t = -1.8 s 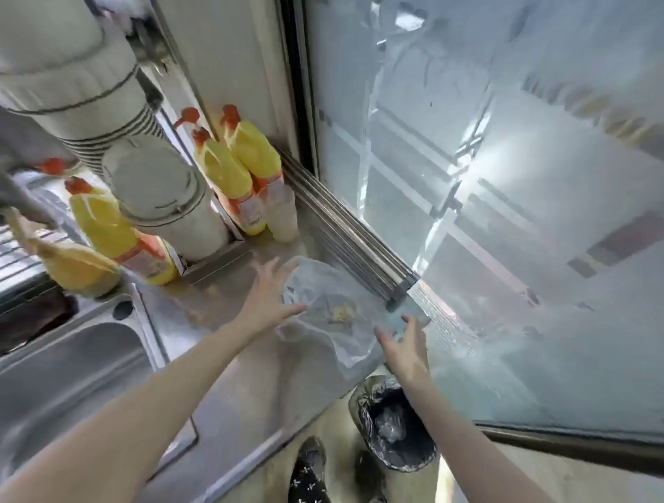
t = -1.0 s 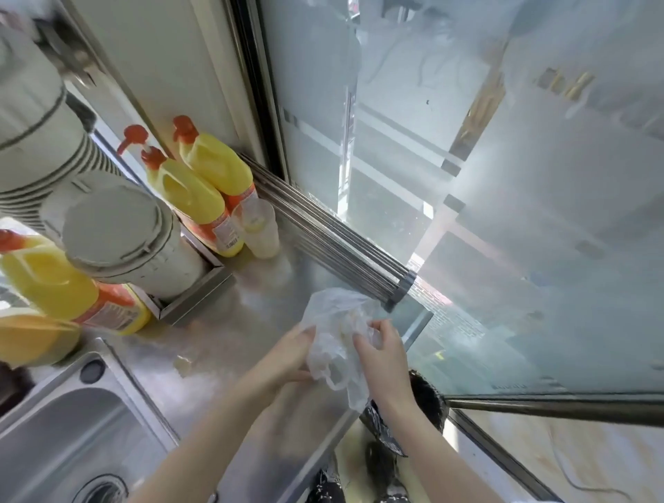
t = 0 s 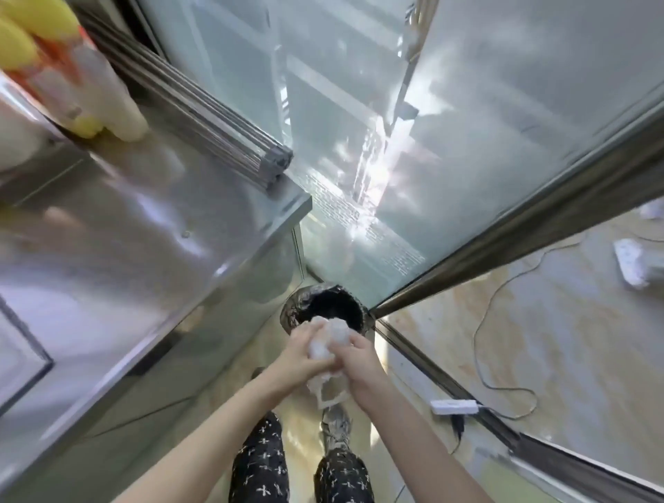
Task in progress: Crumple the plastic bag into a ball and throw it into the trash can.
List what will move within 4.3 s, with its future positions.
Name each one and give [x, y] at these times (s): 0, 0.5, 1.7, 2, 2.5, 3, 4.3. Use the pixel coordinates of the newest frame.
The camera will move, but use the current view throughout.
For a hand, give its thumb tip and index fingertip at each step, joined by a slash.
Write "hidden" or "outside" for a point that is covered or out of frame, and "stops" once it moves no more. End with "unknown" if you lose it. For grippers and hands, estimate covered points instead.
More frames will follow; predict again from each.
small white plastic bag: [329, 347] [326, 333] hidden hidden hidden hidden hidden
large clear plastic bag: hidden hidden outside outside outside outside [111, 448]
left hand: [343, 363]/[335, 325] [283, 337]/[289, 330] outside outside outside outside outside/[31, 426]
right hand: [328, 349]/[320, 340] [320, 327]/[334, 308] outside outside outside outside [98, 459]/[107, 416]

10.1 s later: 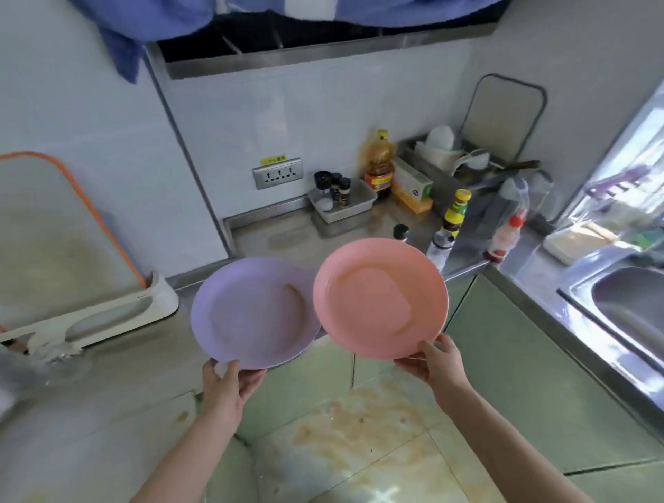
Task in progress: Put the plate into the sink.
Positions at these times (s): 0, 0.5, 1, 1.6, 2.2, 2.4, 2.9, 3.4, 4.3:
pink plate: [380, 298] [640, 336] outside outside outside [649, 369] outside outside hidden
purple plate: [255, 313] [458, 297] [589, 300] [581, 286] [564, 288] [567, 288] [635, 296] outside [645, 374]
left hand: [241, 354]/[224, 346] [459, 333]/[442, 321] [593, 330]/[575, 314] [593, 299]/[569, 285] [593, 300]/[569, 288] [597, 300]/[574, 289] [643, 298]/[625, 286] [648, 311]/[641, 305] [639, 323]/[629, 317]
right hand: [418, 346]/[416, 335] outside outside outside outside outside outside outside outside

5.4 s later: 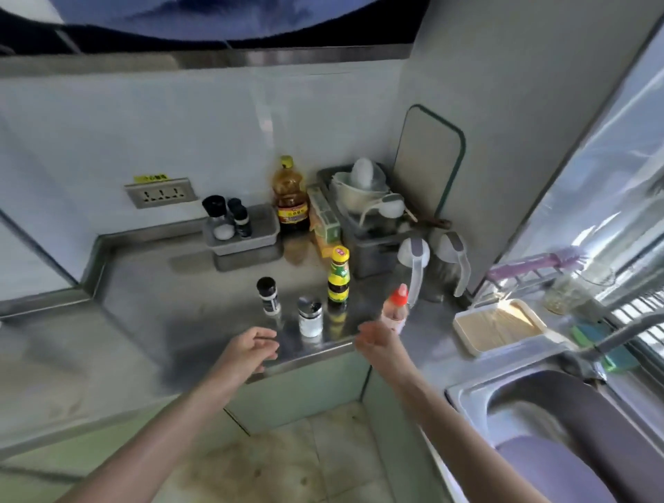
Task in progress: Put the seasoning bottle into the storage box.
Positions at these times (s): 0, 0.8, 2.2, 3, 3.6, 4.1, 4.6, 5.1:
slim black-capped spice jar: [269, 296] [269, 296] [192, 233] [188, 239] [238, 218] [239, 225] stops
white seasoning shaker with metal lid: [310, 317] [300, 307] [226, 208] [212, 221] hidden hidden [219, 222] [220, 222]
left hand: [277, 344]/[279, 339] [250, 301]/[245, 288] [196, 229]/[191, 224] [193, 235]/[188, 229] [241, 216]/[235, 211] [242, 224]/[231, 216] [230, 227]/[213, 212] [231, 226]/[214, 213]
right hand: [357, 343]/[356, 334] [301, 315]/[307, 289] [223, 214]/[234, 198] [215, 231]/[222, 215] [275, 247]/[273, 238] [253, 217]/[258, 210] [226, 208]/[236, 221] [223, 210]/[234, 221]

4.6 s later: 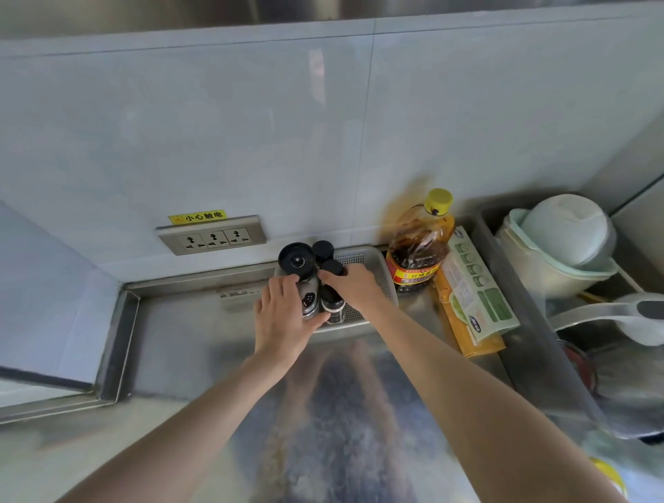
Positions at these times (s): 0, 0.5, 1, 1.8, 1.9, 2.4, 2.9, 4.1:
dark sauce bottle with yellow cap: [607, 475] [607, 475] [607, 475] [564, 479] [560, 479] [509, 451] [386, 346] [357, 252]
clear sauce bottle with red cap: outside outside outside outside outside outside [485, 417] [405, 286]
left hand: [327, 311]/[297, 280] [327, 309]/[299, 282] [353, 335]/[334, 306] [564, 500]/[546, 437] [565, 498]/[542, 443] [534, 469]/[492, 426] [406, 354]/[393, 337] [374, 258]/[362, 241]
right hand: [317, 270]/[330, 287] [312, 274]/[329, 293] [388, 330]/[394, 312] outside outside outside [476, 414]/[508, 427] [394, 291]/[417, 278]

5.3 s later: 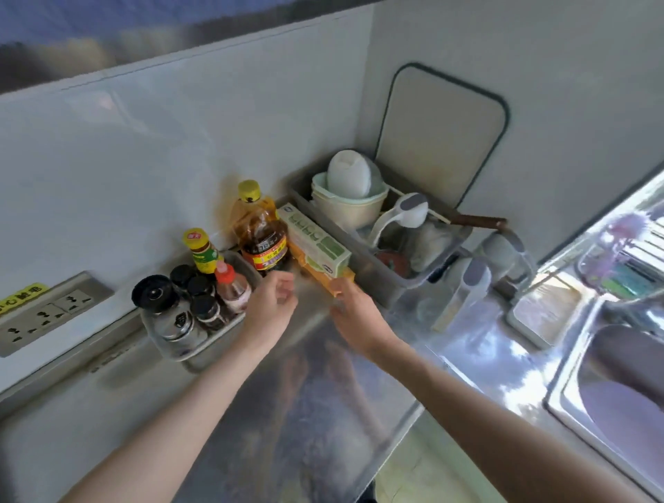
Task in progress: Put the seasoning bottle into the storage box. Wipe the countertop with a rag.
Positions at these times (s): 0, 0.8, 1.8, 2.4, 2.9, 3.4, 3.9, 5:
glass oil dispenser with white and grey lid: [460, 290] [456, 289] [470, 284] [472, 283] [471, 285] [471, 285] [471, 285] hidden
left hand: [293, 293]/[293, 278] [405, 310]/[417, 305] [491, 287]/[463, 253] [489, 291]/[461, 258] [495, 315]/[453, 270] [528, 418]/[498, 370] outside outside
right hand: [338, 308]/[330, 284] [456, 306]/[465, 312] [537, 268]/[531, 258] [528, 269]/[531, 258] [534, 322]/[543, 289] [592, 444]/[612, 399] outside outside

